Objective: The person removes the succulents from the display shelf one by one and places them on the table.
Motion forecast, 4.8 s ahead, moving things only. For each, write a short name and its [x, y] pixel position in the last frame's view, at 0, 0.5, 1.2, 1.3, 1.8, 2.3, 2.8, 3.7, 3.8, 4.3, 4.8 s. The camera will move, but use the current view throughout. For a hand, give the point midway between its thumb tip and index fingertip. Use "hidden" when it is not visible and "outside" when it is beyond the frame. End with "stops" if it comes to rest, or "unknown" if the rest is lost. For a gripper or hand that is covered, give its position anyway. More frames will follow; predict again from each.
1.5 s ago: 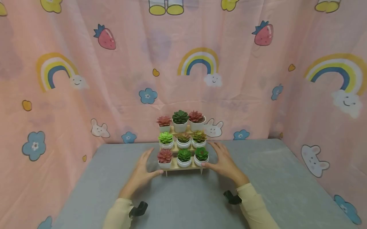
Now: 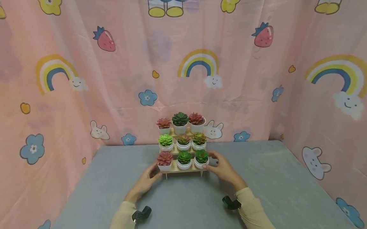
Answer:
small green succulent in round white pot: [201, 159] [201, 159] [202, 160] [202, 160] [208, 158] [220, 152] [223, 155] [222, 159] stops
right hand: [209, 158] [208, 160] [207, 160] [207, 160] [213, 158] [225, 152] [228, 155] [227, 160] stops

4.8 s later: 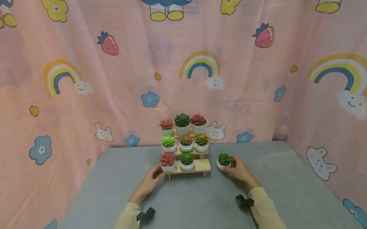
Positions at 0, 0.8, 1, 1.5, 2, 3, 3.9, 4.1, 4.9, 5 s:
right hand: [229, 162] [228, 154] [227, 152] [217, 153] [203, 160] [194, 163] [191, 163] [191, 163] [197, 162] [198, 161]

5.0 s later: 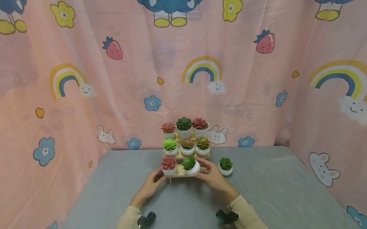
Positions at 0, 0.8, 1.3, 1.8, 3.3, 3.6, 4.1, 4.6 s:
green succulent in round ribbed white pot: [191, 165] [205, 158] [217, 156] [229, 153] [243, 163] stops
right hand: [199, 165] [212, 158] [224, 156] [235, 154] [248, 164] stops

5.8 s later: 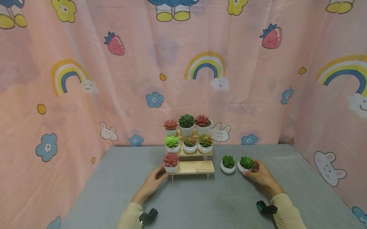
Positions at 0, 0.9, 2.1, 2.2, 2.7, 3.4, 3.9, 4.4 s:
right hand: [252, 165] [254, 159] [237, 155] [233, 157] [216, 164] [191, 165] [181, 162] [179, 162]

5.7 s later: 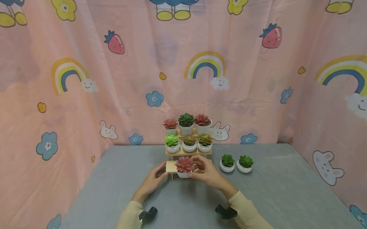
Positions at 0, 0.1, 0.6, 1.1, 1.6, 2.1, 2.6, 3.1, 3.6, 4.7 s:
pink succulent in square white pot: [184, 167] [187, 166] [201, 165] [216, 162] [229, 156] [243, 155] [254, 153] [261, 156] [262, 160] [263, 161]
right hand: [193, 166] [196, 165] [209, 163] [223, 160] [237, 156] [251, 153] [263, 152] [270, 154] [271, 157] [271, 161]

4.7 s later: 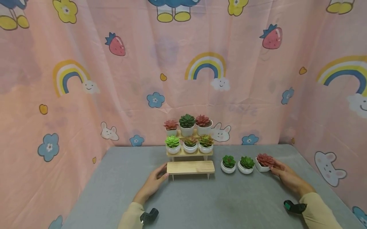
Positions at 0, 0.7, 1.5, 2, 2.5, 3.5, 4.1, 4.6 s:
right hand: [272, 162] [273, 161] [281, 157] [282, 148] [259, 146] [222, 144] [213, 143] [212, 142]

